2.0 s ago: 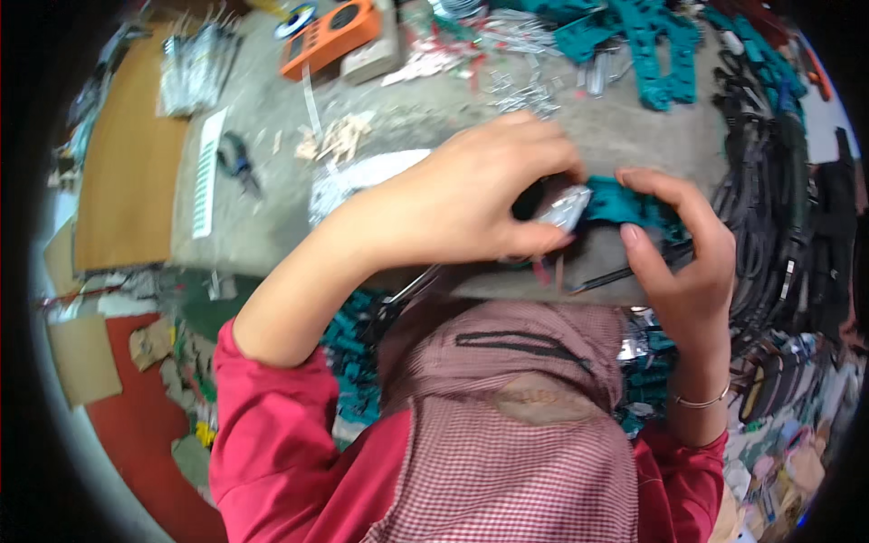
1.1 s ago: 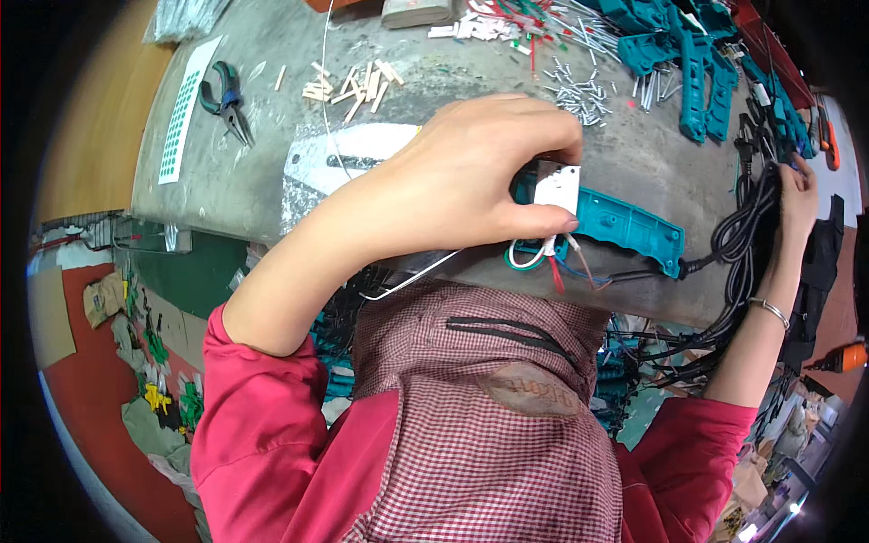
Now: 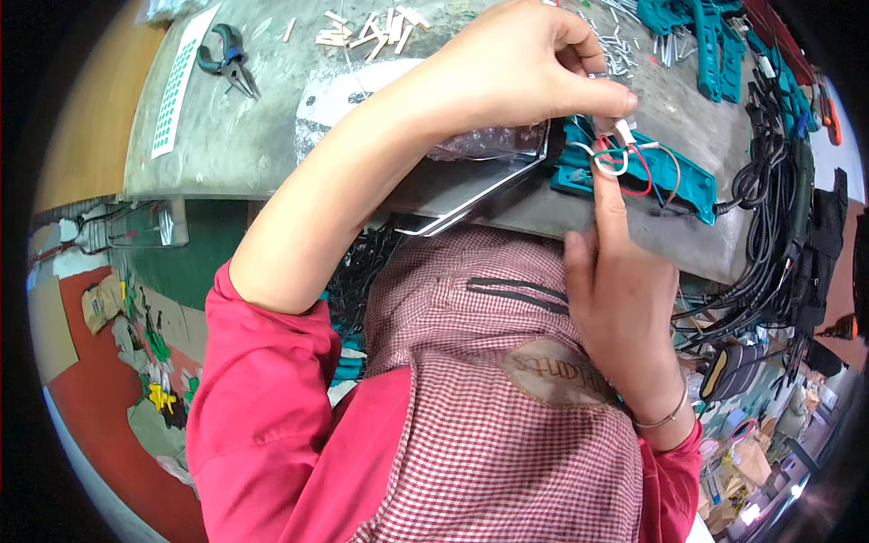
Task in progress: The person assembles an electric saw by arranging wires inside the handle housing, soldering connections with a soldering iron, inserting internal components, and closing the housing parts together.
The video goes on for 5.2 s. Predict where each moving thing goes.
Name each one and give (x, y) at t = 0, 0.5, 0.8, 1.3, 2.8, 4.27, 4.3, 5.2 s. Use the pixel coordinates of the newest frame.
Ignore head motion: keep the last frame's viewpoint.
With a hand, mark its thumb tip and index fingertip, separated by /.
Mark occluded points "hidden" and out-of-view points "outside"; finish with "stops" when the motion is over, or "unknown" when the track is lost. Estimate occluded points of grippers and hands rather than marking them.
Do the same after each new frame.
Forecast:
teal saw body with wrapped blade: (649, 166) (649, 166) (649, 166) (649, 166) (649, 166) (625, 161) (626, 160) (636, 166)
silver switch with wires: (611, 109) (610, 112) (597, 96) (605, 106) (592, 114) (596, 156) (597, 156) hidden
black power cord: (755, 183) (755, 183) (755, 183) (755, 183) (755, 183) (755, 183) (755, 183) (729, 253)
left hand: (630, 104)/(586, 90) (629, 110)/(583, 94) (621, 117)/(578, 81) (623, 111)/(576, 86) (602, 142)/(596, 88) (552, 207)/(589, 142) (554, 208)/(590, 143) (559, 222)/(620, 133)
right hand: (581, 234)/(604, 157) (574, 204)/(567, 155) (585, 235)/(590, 162) (636, 208)/(601, 154) (632, 225)/(612, 171) (596, 188)/(608, 144) (597, 187)/(609, 144) (726, 264)/(736, 234)

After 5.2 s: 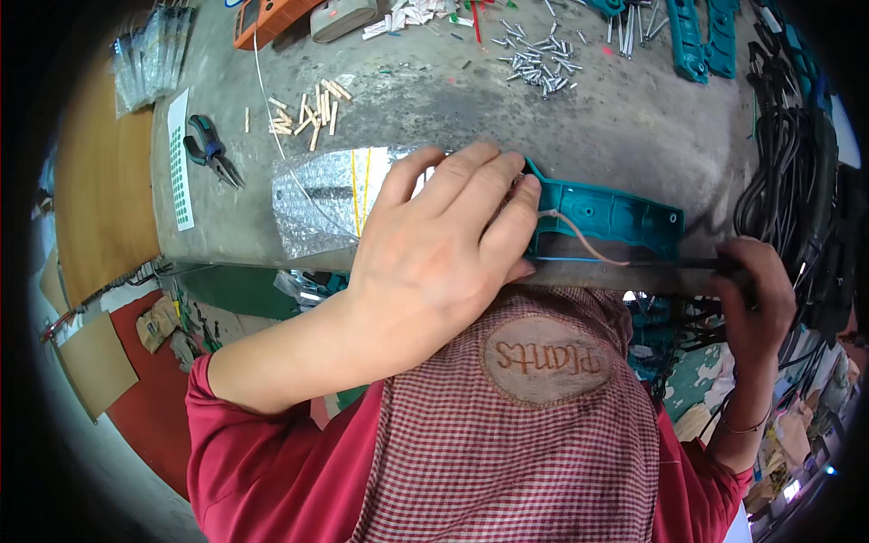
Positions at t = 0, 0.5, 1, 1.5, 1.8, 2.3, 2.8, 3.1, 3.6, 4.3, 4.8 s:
teal saw body with wrapped blade: (563, 217) (582, 212) (581, 199) (577, 201) (573, 202) (573, 207) (579, 216) (587, 207) (582, 207) (581, 211) (542, 228)
black power cord: (726, 263) (689, 243) (675, 227) (627, 221) (610, 206) (607, 214) (690, 232) stops
teal housing cover: (687, 30) (687, 30) (687, 30) (687, 30) (687, 30) (687, 30) (674, 9) (808, 76) (795, 243) (754, 219) (563, 214)
left hand: (499, 272)/(542, 184) (487, 252)/(579, 159) (490, 247)/(558, 173) (491, 250)/(561, 176) (498, 253)/(559, 177) (504, 256)/(554, 206) (510, 262)/(554, 213) (522, 255)/(559, 205) (520, 247)/(553, 201) (526, 248)/(551, 209) (522, 281)/(561, 171)
right hand: (718, 280)/(728, 249) (678, 258)/(688, 230) (679, 244)/(684, 220) (647, 260)/(646, 221) (624, 225)/(641, 211) (617, 216)/(640, 202) (661, 25)/(693, 33) (773, 72)/(754, 45) (750, 215)/(753, 169) (655, 194)/(683, 156) (575, 237)/(579, 179)

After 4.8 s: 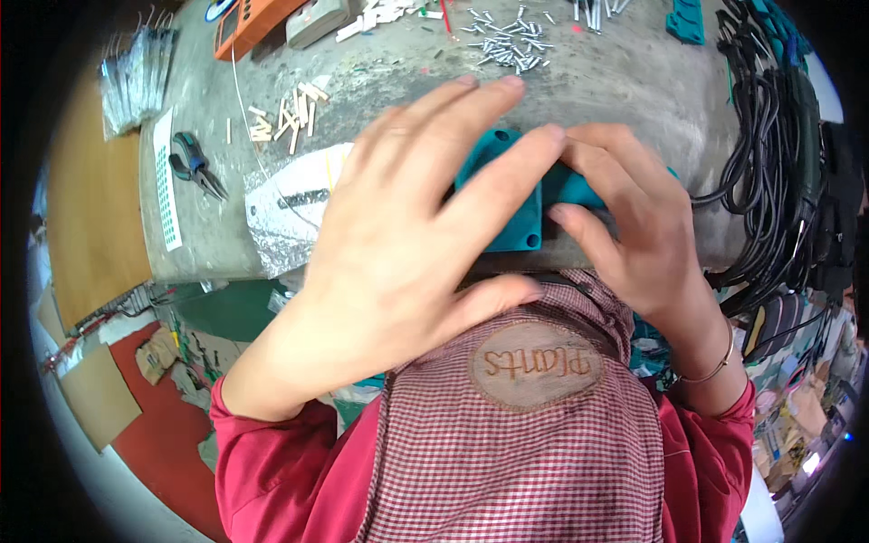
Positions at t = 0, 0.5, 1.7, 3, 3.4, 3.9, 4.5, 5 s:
teal saw body with wrapped blade: (523, 204) (525, 190) (555, 198) (561, 197) (548, 201) (460, 198) stops
teal housing cover: (543, 187) (556, 179) (567, 191) (583, 192) (582, 194) (529, 182) stops
small silver screws: hidden hidden hidden (520, 46) (550, 20) (627, 89) (484, 146) (547, 251)
small silver screws: hidden hidden hidden (485, 45) (485, 45) (502, 47) (436, 139) hidden
left hand: (509, 263)/(534, 139) (492, 242)/(533, 140) (520, 243)/(524, 152) (520, 245)/(535, 163) (509, 263)/(530, 154) (477, 71)/(482, 51) (410, 150)/(423, 126) (457, 275)/(451, 241)
right hand: (561, 215)/(556, 151) (583, 209)/(587, 139) (589, 228)/(574, 151) (525, 55)/(496, 19) (533, 26)/(530, 14) (639, 97)/(626, 81) (530, 151)/(511, 144) (538, 268)/(532, 241)

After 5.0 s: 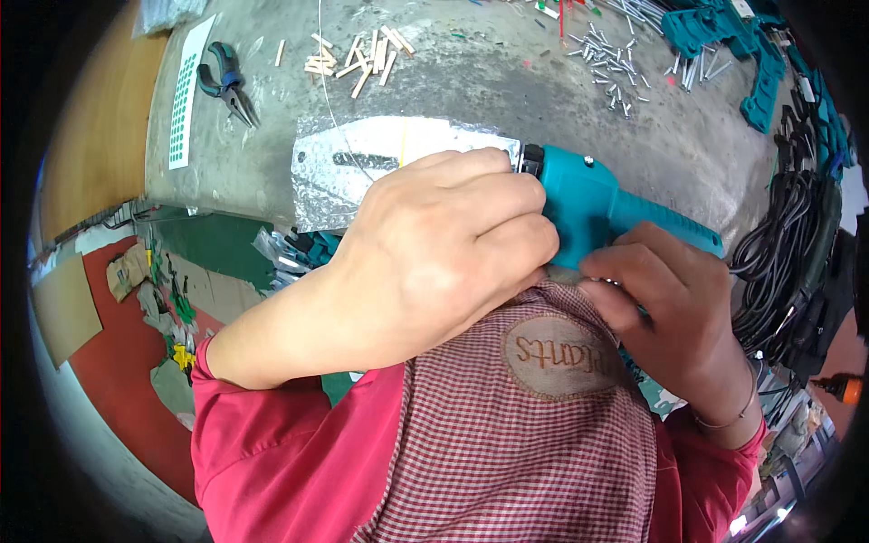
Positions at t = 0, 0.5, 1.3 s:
small silver screws: (604, 280) (616, 278) (704, 284)
left hand: (512, 277)/(528, 249) (522, 204)/(544, 172) (700, 226)/(713, 216)
right hand: (588, 291)/(597, 269) (589, 291)/(589, 240) (685, 287)/(710, 281)

